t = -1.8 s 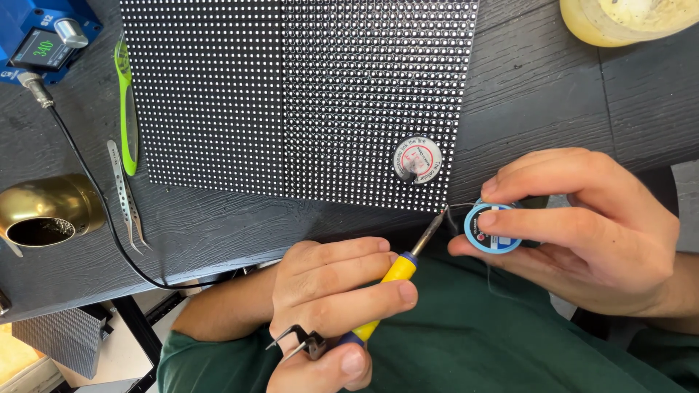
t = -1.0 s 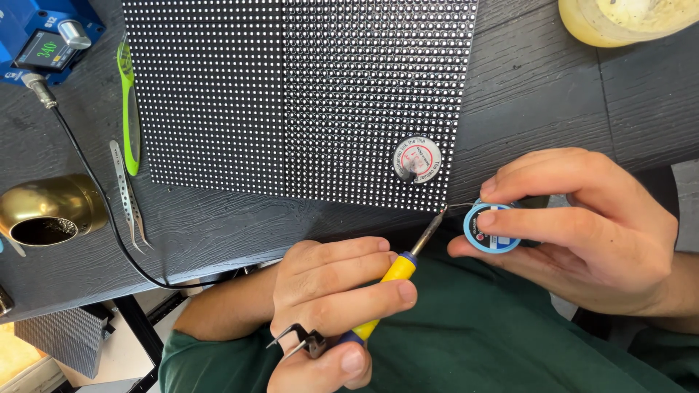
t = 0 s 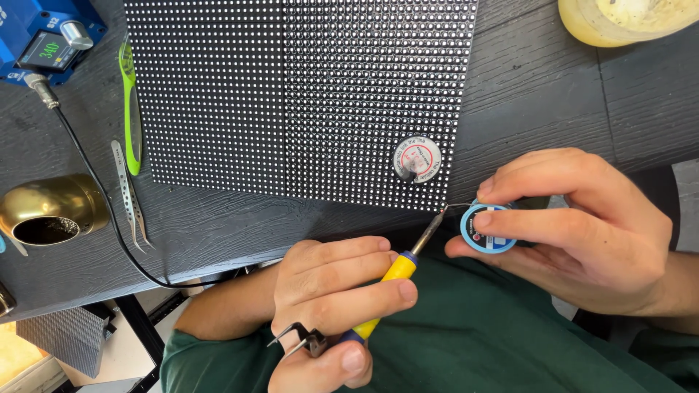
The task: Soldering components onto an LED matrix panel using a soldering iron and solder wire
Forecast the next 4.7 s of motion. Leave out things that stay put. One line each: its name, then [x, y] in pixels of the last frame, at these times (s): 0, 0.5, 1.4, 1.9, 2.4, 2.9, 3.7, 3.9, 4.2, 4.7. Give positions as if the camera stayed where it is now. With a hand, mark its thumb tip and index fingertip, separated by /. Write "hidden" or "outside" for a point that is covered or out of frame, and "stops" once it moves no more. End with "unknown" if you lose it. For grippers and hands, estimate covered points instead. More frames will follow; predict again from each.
left hand: [349, 364]/[380, 313] [348, 362]/[372, 323] [344, 361]/[363, 336] [343, 363]/[354, 343] [345, 362]/[350, 346] [344, 364]/[348, 349] [345, 367]/[356, 347] [345, 365]/[355, 348] [344, 365]/[354, 348] [347, 364]/[359, 343]

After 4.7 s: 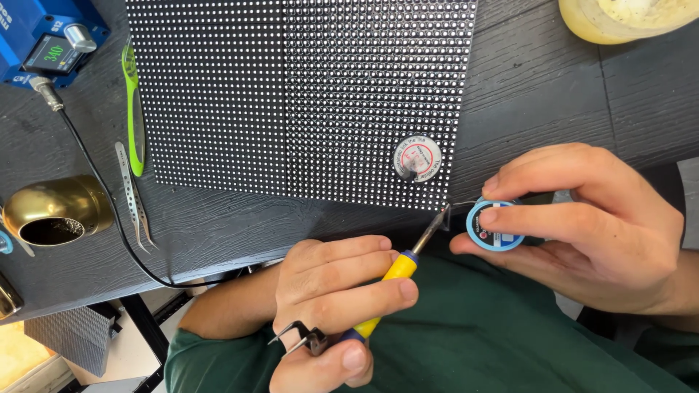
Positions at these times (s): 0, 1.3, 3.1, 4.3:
yellow and blue soldering iron: [395, 273] [410, 275] [387, 244] [412, 293]
blue solder wire spool: [495, 224] [497, 227] [543, 197] [535, 176]
left hand: [347, 361]/[358, 339] [365, 357]/[383, 329] [393, 264]/[380, 257] [363, 375]/[363, 371]
right hand: [461, 243]/[489, 214] [478, 243]/[502, 218] [570, 275]/[636, 241] [494, 203]/[543, 179]

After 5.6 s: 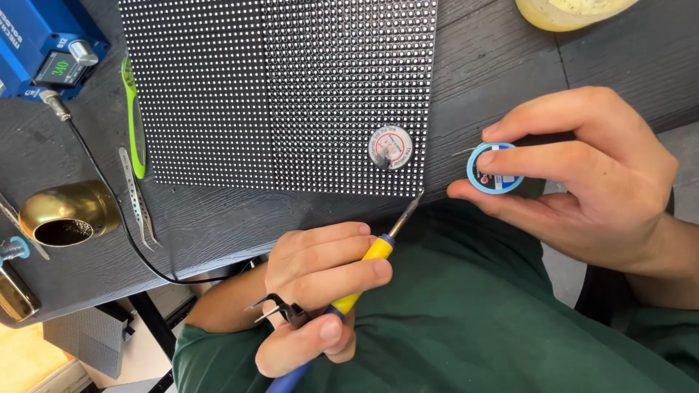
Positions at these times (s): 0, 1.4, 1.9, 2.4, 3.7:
yellow and blue soldering iron: [372, 258] outside outside outside [650, 280]
blue solder wire spool: [495, 168] [516, 111] stops
black curved tweezers: [284, 311] hidden outside outside [360, 268]
left hand: [328, 336]/[330, 324] outside outside outside [377, 321]/[372, 282]

